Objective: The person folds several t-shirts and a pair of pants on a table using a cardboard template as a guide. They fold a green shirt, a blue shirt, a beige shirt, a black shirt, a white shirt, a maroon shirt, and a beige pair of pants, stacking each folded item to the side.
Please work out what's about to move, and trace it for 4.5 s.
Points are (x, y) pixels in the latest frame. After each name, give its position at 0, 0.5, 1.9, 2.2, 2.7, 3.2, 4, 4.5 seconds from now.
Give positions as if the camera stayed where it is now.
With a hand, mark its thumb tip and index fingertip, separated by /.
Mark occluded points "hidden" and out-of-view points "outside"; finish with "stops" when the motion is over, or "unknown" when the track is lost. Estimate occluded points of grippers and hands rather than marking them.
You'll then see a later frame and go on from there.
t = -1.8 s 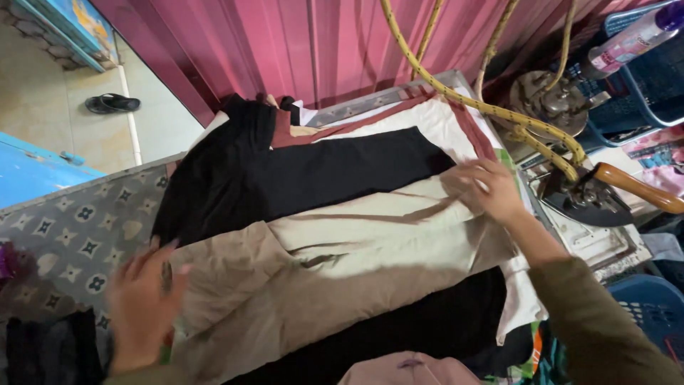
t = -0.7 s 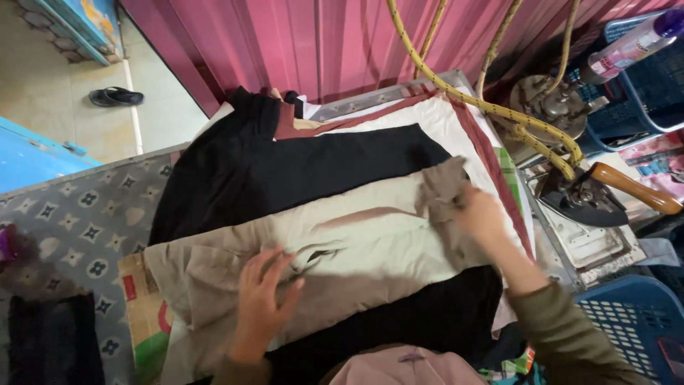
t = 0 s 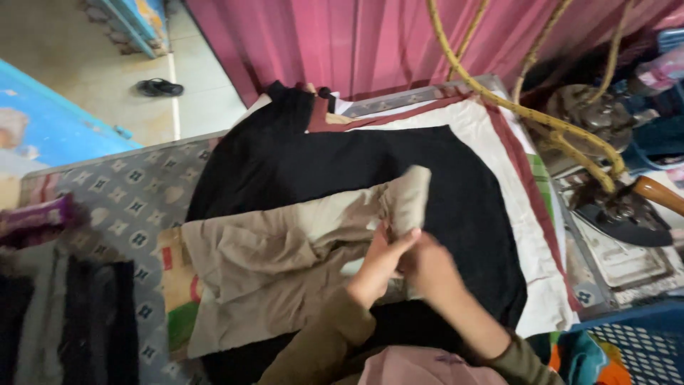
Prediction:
beige collared shirt: (299, 262) (251, 272) (205, 314) (294, 270) (202, 244) outside outside outside
cardboard folding template: (177, 283) (155, 256) hidden (290, 202) (247, 235) outside outside outside
left hand: (411, 235)/(392, 219) (185, 280)/(201, 274) (94, 258)/(108, 253) (228, 225)/(228, 222) (59, 333)/(11, 318) outside outside outside
right hand: (401, 259)/(406, 242) (301, 293)/(284, 269) (291, 325)/(276, 302) (349, 228)/(337, 215) (246, 274)/(226, 240) outside outside outside

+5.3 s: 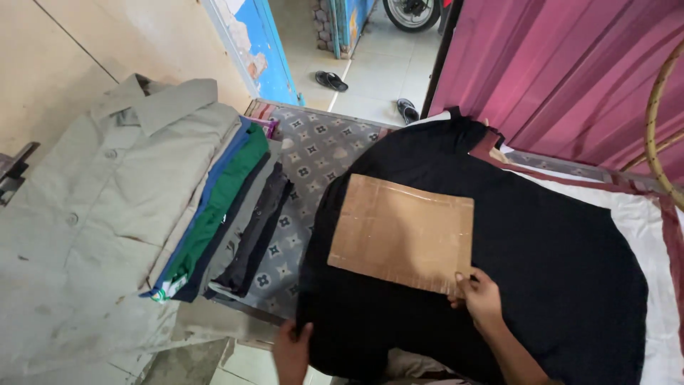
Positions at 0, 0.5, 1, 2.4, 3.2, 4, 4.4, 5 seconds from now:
black collared shirt: (492, 257) (492, 257) (492, 257) (475, 228) (487, 224) (470, 252) stops
cardboard folding template: (402, 234) (383, 225) (383, 176) stops
left hand: (313, 324)/(304, 330) (322, 370)/(324, 373) (292, 367)/(296, 351) (405, 273)/(399, 242) (401, 148)/(397, 141) (333, 218)/(329, 218) (320, 231)/(317, 228) (384, 236)/(387, 223)
right hand: (455, 271)/(453, 269) (432, 257)/(431, 254) (416, 301)/(442, 265) (405, 227)/(422, 203) (537, 219)/(542, 205) (574, 282)/(571, 272) (582, 306)/(573, 294) (592, 295)/(627, 290)

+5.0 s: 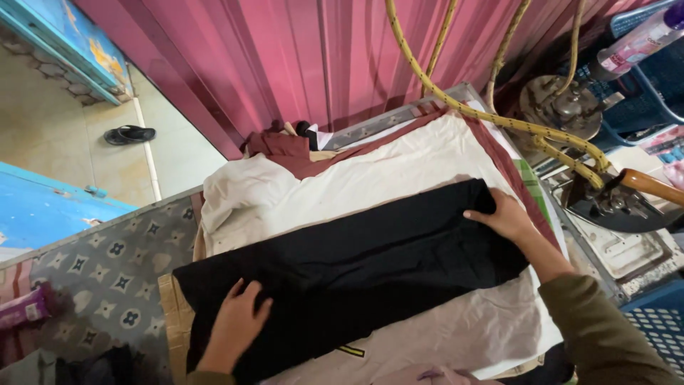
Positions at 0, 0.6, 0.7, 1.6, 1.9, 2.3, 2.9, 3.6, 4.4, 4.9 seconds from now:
black collared shirt: (347, 273) (325, 274) (326, 274) (317, 288) (272, 302) (240, 313) (258, 304) (294, 321) (340, 299) (293, 305)
cardboard folding template: (176, 321) (176, 321) (176, 321) (176, 321) (176, 321) (143, 311) (187, 318) (280, 334) (322, 220) (302, 197)
left hand: (267, 298)/(263, 281) (278, 308)/(302, 271) (278, 308)/(302, 271) (316, 303)/(318, 267) (341, 280)/(330, 266) (178, 316)/(191, 310) (212, 262)/(209, 255) (172, 329)/(195, 320) (276, 288)/(252, 289) outside
right hand: (467, 215)/(486, 192) (407, 245)/(408, 225) (402, 254)/(406, 225) (420, 271)/(437, 259) (342, 334)/(337, 301) (269, 339)/(245, 314) outside/(195, 384) (372, 294)/(355, 270) (365, 237)/(364, 230) (310, 229)/(300, 207)

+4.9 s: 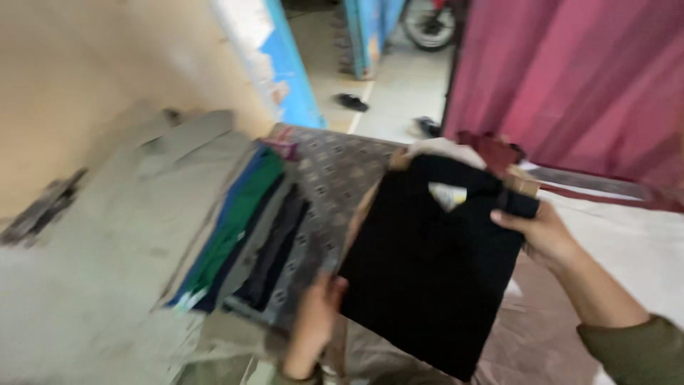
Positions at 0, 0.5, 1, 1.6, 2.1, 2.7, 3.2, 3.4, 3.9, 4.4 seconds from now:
black collared shirt: (433, 262) (121, 212) (135, 215) (105, 207) (152, 193) (152, 193) (152, 193) (152, 193) hidden hidden
white printed t-shirt: (561, 289) (561, 289) (561, 289) (561, 289) (561, 289) (533, 292) (522, 293) (520, 289) (525, 295) (519, 268)
cardboard folding template: (518, 182) (360, 148) (213, 116) (201, 54) (444, 261) (423, 263) (416, 261) (476, 233) stops
left hand: (335, 284)/(337, 291) outside (21, 246)/(12, 236) (122, 322)/(106, 283) (361, 342)/(342, 331) (358, 382)/(354, 374) outside/(351, 383) outside/(349, 376) (330, 324)/(350, 322) (427, 285)/(418, 249)
right hand: (491, 216)/(490, 198) (173, 142)/(180, 114) (197, 131)/(203, 113) (261, 46)/(266, 52) (486, 300)/(488, 297) (481, 307)/(478, 297) (471, 304)/(472, 295) (468, 314)/(510, 293) outside (663, 341)/(672, 322)

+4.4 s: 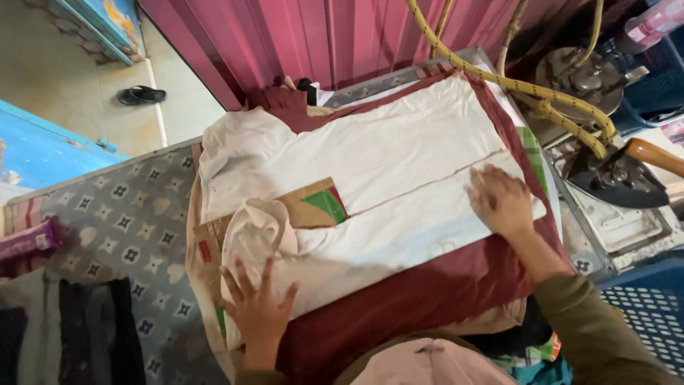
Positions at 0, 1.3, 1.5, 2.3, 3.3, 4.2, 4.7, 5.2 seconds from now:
white printed t-shirt: (363, 203) (355, 176) (369, 188) (371, 208) (343, 221) (258, 274) (263, 257) (213, 298)
left hand: (294, 281)/(264, 254) (188, 140)/(186, 136) (193, 215)/(193, 202) (320, 251)/(313, 228) (289, 268)/(274, 232) (224, 280)/(214, 256) (216, 222)/(200, 208) (122, 233)/(150, 232)
right hand: (480, 192)/(480, 173) (450, 101)/(451, 91) (496, 131)/(498, 121) (468, 147)/(471, 128) (455, 194)/(457, 171) (334, 271)/(322, 254) (239, 334)/(218, 308) (306, 314)/(297, 278)

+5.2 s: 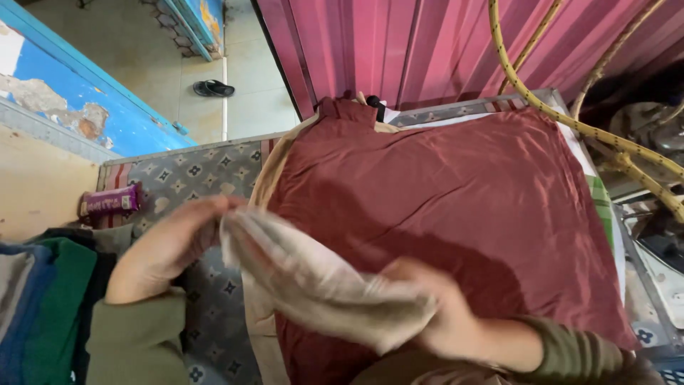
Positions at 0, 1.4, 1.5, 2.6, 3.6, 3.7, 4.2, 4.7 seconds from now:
white printed t-shirt: (321, 283) outside outside outside outside outside hidden hidden
maroon t-shirt: (449, 219) (449, 219) (449, 219) (449, 219) (449, 219) (444, 260) (457, 252) (433, 213)
cardboard folding template: hidden outside outside hidden (335, 254) (330, 253) (397, 198) (397, 198)
left hand: (231, 211)/(250, 215) outside outside outside outside/(334, 384) outside (293, 384)/(296, 361) (315, 243)/(319, 222)
right hand: (384, 319)/(383, 282) outside outside unknown

